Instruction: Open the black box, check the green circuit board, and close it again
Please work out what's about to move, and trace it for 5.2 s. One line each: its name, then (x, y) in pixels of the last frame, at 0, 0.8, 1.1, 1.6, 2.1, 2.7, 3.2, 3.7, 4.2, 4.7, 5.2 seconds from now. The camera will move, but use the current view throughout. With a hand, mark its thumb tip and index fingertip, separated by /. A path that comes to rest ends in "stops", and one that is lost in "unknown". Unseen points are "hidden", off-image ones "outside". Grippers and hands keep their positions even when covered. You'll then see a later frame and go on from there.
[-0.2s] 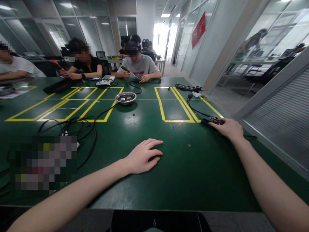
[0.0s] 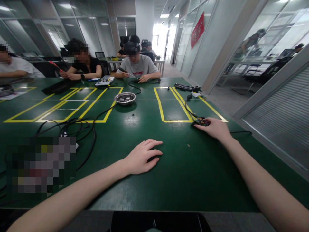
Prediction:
green circuit board with attached power cord: (202, 122) (160, 158) (160, 155) (155, 148) (156, 149) (156, 148) (156, 148) stops
black plastic box lid: (204, 119) (159, 142) (156, 135) (154, 133) stops
black plastic box base: (198, 124) (165, 158) (165, 160) (160, 156) (159, 153) stops
left hand: (158, 159)/(162, 156) (162, 162)/(157, 155) (161, 158)/(156, 152) (154, 151)/(152, 144) (155, 154)/(152, 146) (154, 152)/(153, 146) (154, 151)/(153, 145) (154, 150)/(153, 144) (153, 150)/(152, 144) (154, 149)/(152, 144) (153, 148)/(153, 141)
right hand: (191, 126)/(197, 124) (159, 171)/(155, 150) (159, 168)/(154, 140) (151, 167)/(152, 141) (152, 168)/(155, 142) (147, 167)/(152, 142) (156, 161)/(153, 136) (153, 156)/(153, 142) (156, 150)/(156, 137) (160, 166)/(162, 160) (161, 158)/(161, 154)

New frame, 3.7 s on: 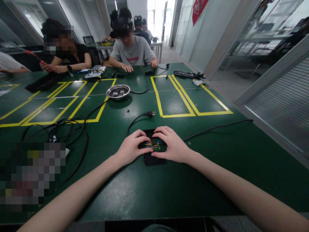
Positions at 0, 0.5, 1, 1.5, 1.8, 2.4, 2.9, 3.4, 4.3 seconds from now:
green circuit board with attached power cord: (153, 146) (152, 144) (152, 145) (152, 145) (153, 145) (154, 149) (154, 156) (154, 149) (154, 149)
black plastic box base: (155, 159) (155, 159) (155, 159) (155, 159) (155, 159) (155, 159) (155, 159) (155, 153) (154, 153)
left hand: (152, 149)/(151, 142) (151, 148)/(150, 141) (151, 147)/(150, 142) (151, 147)/(150, 139) (142, 144)/(143, 142) (140, 143)/(137, 151) (143, 147)/(133, 156) (143, 142)/(135, 151) (143, 141)/(140, 147)
right hand: (151, 155)/(151, 140) (154, 149)/(154, 135) (159, 167)/(161, 159) (159, 159)/(159, 154) (166, 143)/(165, 144) (169, 145)/(166, 145) (167, 150)/(166, 152) (167, 145)/(167, 147) (163, 140)/(165, 146)

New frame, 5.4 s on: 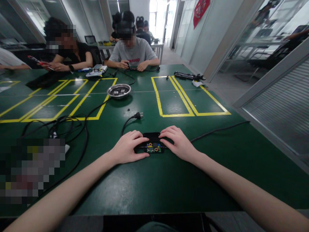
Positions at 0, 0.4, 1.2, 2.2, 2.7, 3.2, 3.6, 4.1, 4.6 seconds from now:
black plastic box lid: (152, 137) (154, 137) (155, 139) (154, 145) (155, 144) (154, 145) (156, 148) (156, 151) (153, 148)
left hand: (149, 155)/(149, 141) (149, 154)/(148, 144) (148, 155)/(150, 135) (150, 155)/(150, 144) (150, 150)/(151, 144) (153, 152)/(152, 143) (155, 153)/(158, 142) (158, 158)/(151, 147) (156, 153)/(154, 145)
right hand: (160, 139)/(159, 139) (164, 140)/(162, 136) (163, 142)/(159, 138) (162, 152)/(158, 147) (161, 151)/(153, 144) (157, 152)/(153, 144) (157, 151)/(154, 146) (158, 154)/(157, 150) (161, 153)/(155, 150)

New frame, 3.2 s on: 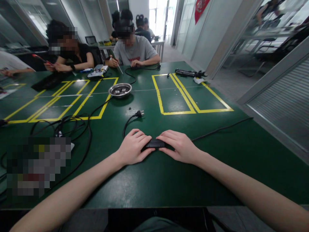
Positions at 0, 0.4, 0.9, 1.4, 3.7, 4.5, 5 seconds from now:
green circuit board with attached power cord: hidden hidden hidden hidden hidden (215, 110) (204, 113)
black plastic box lid: (155, 142) (157, 145) (157, 148) (154, 145) hidden (222, 109) (205, 110)
black plastic box base: (155, 147) (157, 149) (157, 152) (155, 150) hidden (212, 112) (198, 115)
left hand: (155, 149)/(154, 141) (157, 151)/(159, 139) (159, 156)/(153, 145) (157, 151)/(156, 143) (152, 151)/(156, 147) stops
right hand: (159, 149)/(154, 142) (159, 149)/(156, 144) (160, 152)/(159, 148) (163, 151)/(157, 147) unknown

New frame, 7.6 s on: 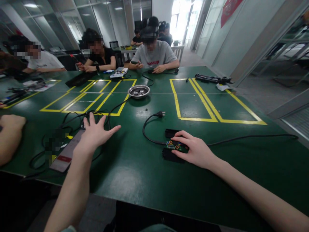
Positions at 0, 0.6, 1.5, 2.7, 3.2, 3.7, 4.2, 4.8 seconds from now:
black plastic box base: (173, 155) (173, 155) (173, 155) (172, 152) (172, 149) stops
left hand: (119, 125)/(107, 115) (169, 166)/(173, 140) (163, 153)/(166, 138) (160, 147)/(161, 146) (161, 146)/(165, 143) (161, 143)/(164, 142) (161, 145)/(165, 141) (161, 150)/(164, 132)
right hand: (173, 150)/(169, 142) (171, 148)/(167, 132) (188, 144)/(188, 146) (186, 149)/(186, 150) (181, 142)/(182, 147) (180, 142)/(180, 146) (179, 139)/(178, 140) (178, 139)/(171, 133)

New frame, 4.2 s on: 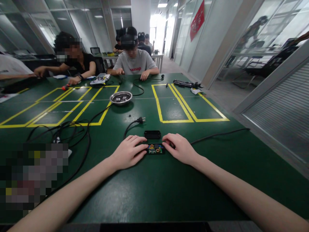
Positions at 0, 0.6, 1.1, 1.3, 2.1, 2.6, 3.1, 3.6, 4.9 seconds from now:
black plastic box lid: (152, 135) (153, 134) (157, 139) (156, 140) (157, 147) (157, 148) (158, 152) (155, 148) (156, 145)
left hand: (145, 151)/(150, 146) (147, 156)/(148, 138) (147, 154)/(149, 145) (146, 154)/(146, 145) (147, 155)/(150, 145) (149, 153)/(151, 148) (154, 155)/(156, 147) (152, 151)/(154, 142) (152, 151)/(153, 138)
right hand: (163, 142)/(163, 143) (162, 143)/(155, 137) (164, 143)/(157, 134) (164, 143)/(157, 136) (162, 152)/(160, 147) (160, 155)/(154, 147) (157, 157)/(154, 149) (160, 154)/(151, 148) (160, 149)/(151, 138)

